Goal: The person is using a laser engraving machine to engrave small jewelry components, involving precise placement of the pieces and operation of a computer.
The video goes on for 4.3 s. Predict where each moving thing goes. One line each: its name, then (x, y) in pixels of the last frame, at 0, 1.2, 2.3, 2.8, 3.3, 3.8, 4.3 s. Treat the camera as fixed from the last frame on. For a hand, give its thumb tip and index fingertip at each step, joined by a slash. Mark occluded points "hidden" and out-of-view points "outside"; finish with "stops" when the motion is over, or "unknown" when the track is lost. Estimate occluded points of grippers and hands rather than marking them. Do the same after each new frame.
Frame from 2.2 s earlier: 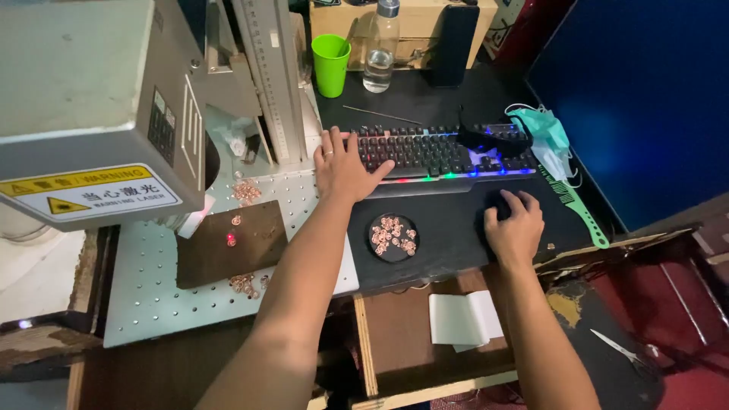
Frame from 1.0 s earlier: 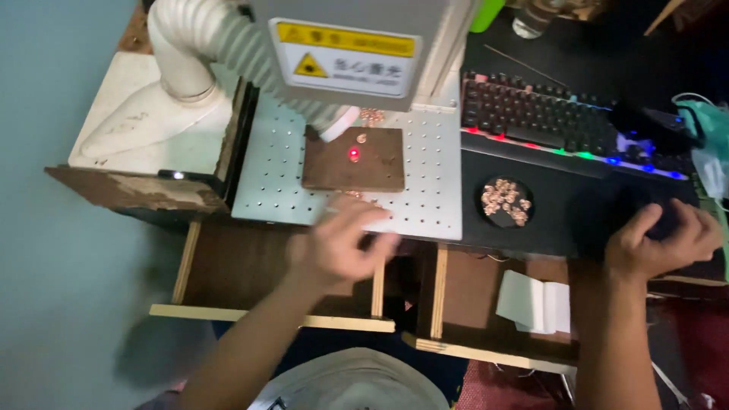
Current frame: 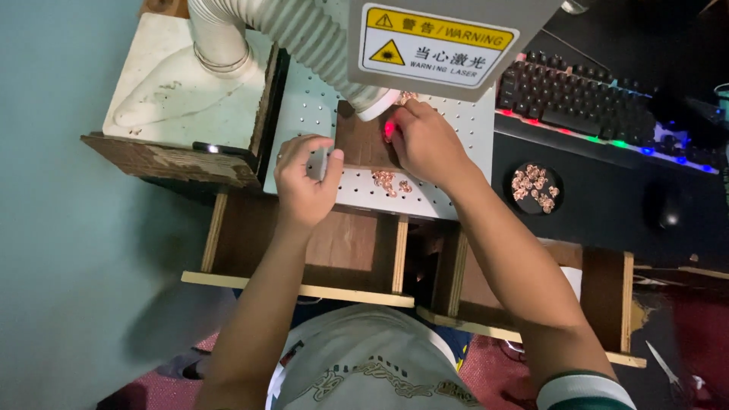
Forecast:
small rose-gold jewelry piece: (387, 137) (400, 171) (387, 131) stops
left hand: (334, 148)/(331, 142) (398, 180)/(402, 178) (352, 143)/(344, 125) (354, 150)/(346, 126) (355, 150)/(346, 126) (366, 179)/(337, 116) (367, 166)/(336, 118)
right hand: (393, 136)/(397, 131) (407, 168)/(399, 169) (395, 142)/(392, 143) (395, 133)/(389, 136) (394, 146)/(389, 143) (414, 165)/(439, 114) (418, 170)/(429, 126)

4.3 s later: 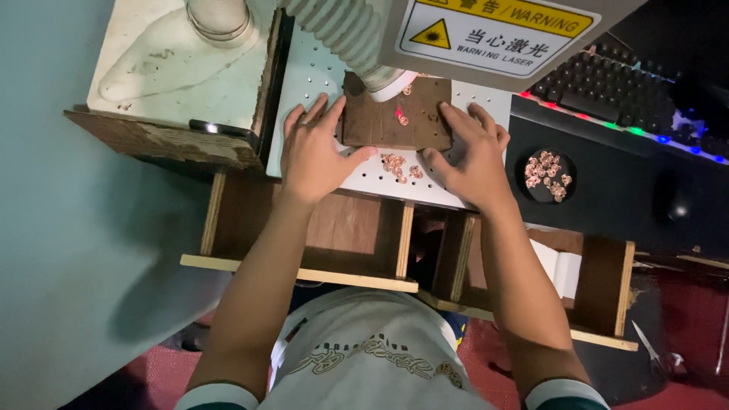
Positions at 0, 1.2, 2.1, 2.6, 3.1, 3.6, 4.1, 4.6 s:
small rose-gold jewelry piece: (403, 120) (403, 120) (403, 120) (403, 120) (403, 120) (403, 120) (403, 120) (407, 93)
right hand: (428, 156)/(442, 108) (425, 151)/(442, 107) (425, 151)/(442, 106) (424, 152)/(441, 105) (425, 154)/(443, 107) (427, 153)/(446, 107) (421, 125)/(432, 102) (415, 106)/(412, 104)

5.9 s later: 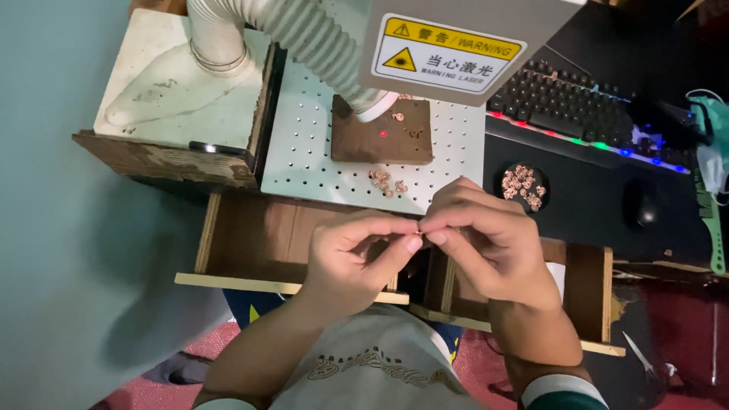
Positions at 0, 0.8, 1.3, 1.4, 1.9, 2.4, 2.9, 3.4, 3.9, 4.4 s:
small rose-gold jewelry piece: (419, 232) (411, 235) (413, 237) (413, 235) (401, 125) (401, 118) (401, 110) stops
left hand: (418, 242)/(416, 229) (408, 242)/(408, 237) (409, 248)/(407, 238) (411, 244)/(408, 234) (352, 141)/(340, 125) (351, 155)/(339, 131) (353, 156)/(340, 133) (342, 141)/(324, 127) (328, 139)/(318, 131) (319, 138)/(314, 132)
right hand: (431, 233)/(420, 233) (409, 229)/(404, 228) (416, 231)/(411, 231) (418, 229)/(413, 231) (408, 121)/(406, 118) (397, 107)/(392, 104) (400, 190)/(389, 179) (412, 173)/(405, 169) (414, 191)/(413, 183) (415, 177)/(409, 176)

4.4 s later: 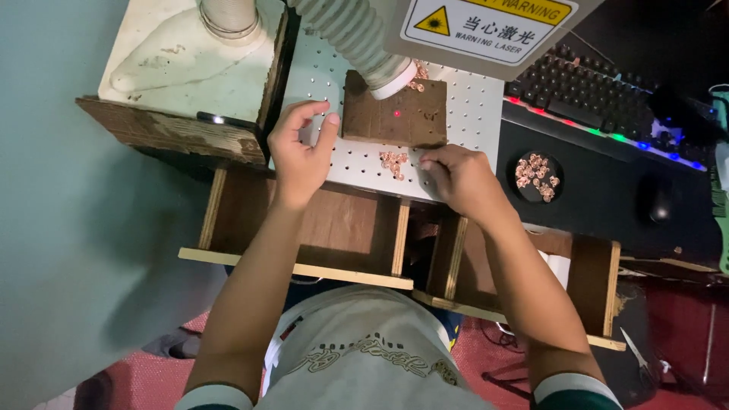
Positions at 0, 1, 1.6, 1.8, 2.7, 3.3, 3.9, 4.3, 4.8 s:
small rose-gold jewelry piece: (421, 164) (413, 177) (406, 174) (407, 172) (401, 174) (396, 138) (396, 116) stops
left hand: (333, 114)/(327, 108) (406, 180)/(414, 171) (408, 181)/(409, 178) (405, 176)/(408, 177) (398, 174)/(399, 177) (380, 146)/(364, 114) stops
right hand: (428, 162)/(422, 160) (417, 176)/(417, 168) (410, 171)/(408, 174) (407, 173)/(407, 170) (407, 171)/(400, 174) (401, 133)/(396, 133) (403, 111)/(399, 107) (406, 116)/(399, 115) (408, 122)/(399, 122)

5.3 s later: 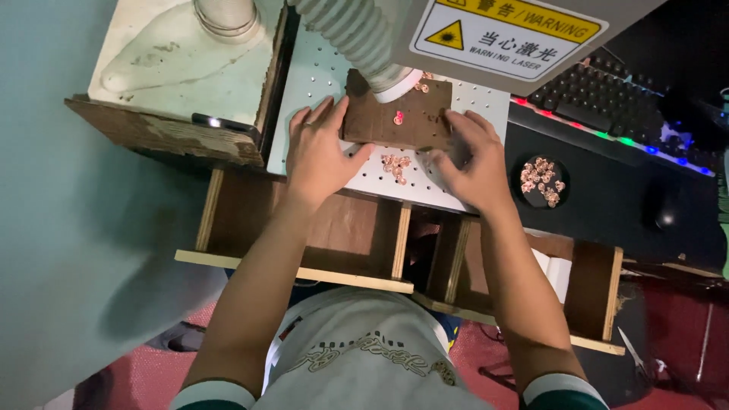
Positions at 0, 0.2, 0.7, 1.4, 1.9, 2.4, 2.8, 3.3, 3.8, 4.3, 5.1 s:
small rose-gold jewelry piece: (399, 118) (399, 118) (399, 118) (399, 118) (399, 118) (399, 118) (399, 118) (399, 118) (400, 121) (395, 127) (426, 218)
left hand: (372, 146)/(345, 96) (370, 146)/(346, 97) (371, 149)/(347, 100) (373, 148)/(348, 100) (371, 148)/(346, 100) (373, 152)/(344, 97) (374, 156)/(343, 97) (388, 152)/(340, 96) (350, 128)/(342, 114) (387, 144)/(389, 131) (427, 230)/(412, 199)
right hand: (432, 153)/(443, 114) (432, 157)/(447, 120) (434, 155)/(446, 120) (433, 154)/(446, 121) (431, 154)/(447, 120) (436, 154)/(453, 120) (442, 147)/(456, 116) (445, 122)/(442, 115) (406, 121)/(406, 116) (412, 126)/(411, 122) (428, 221)/(424, 220)

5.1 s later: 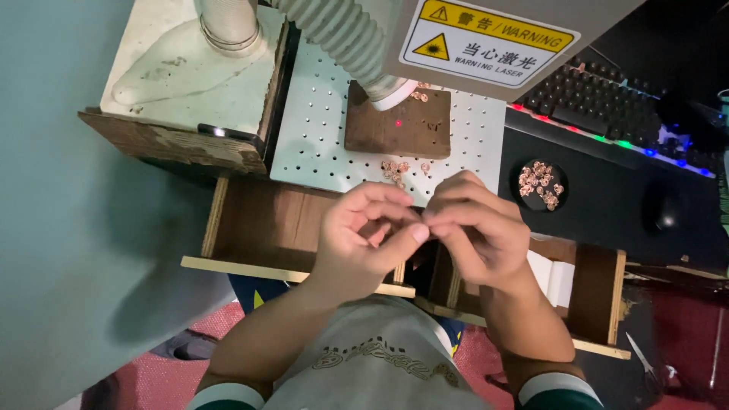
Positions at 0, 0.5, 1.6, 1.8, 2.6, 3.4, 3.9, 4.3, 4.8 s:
small rose-gold jewelry piece: (423, 219) (436, 256) (430, 252) (429, 250) (423, 104) (421, 104) (421, 104) hidden hidden
small rose-gold jewelry piece: (425, 167) (425, 167) (425, 167) (425, 167) (425, 167) (428, 173) (398, 156) (394, 132) (394, 129)
left hand: (424, 231)/(410, 201) (434, 264)/(407, 206) (424, 260)/(400, 202) (424, 258)/(399, 200) (369, 135)/(351, 114) (363, 138)/(344, 117) (363, 137)/(349, 116) stops
right hand: (425, 222)/(421, 222) (437, 255)/(430, 250) (431, 246)/(428, 245) (429, 248)/(426, 246) (429, 101)/(428, 97) (431, 174)/(432, 169) (407, 147)/(407, 141) (404, 124)/(408, 125) (409, 125)/(406, 115)

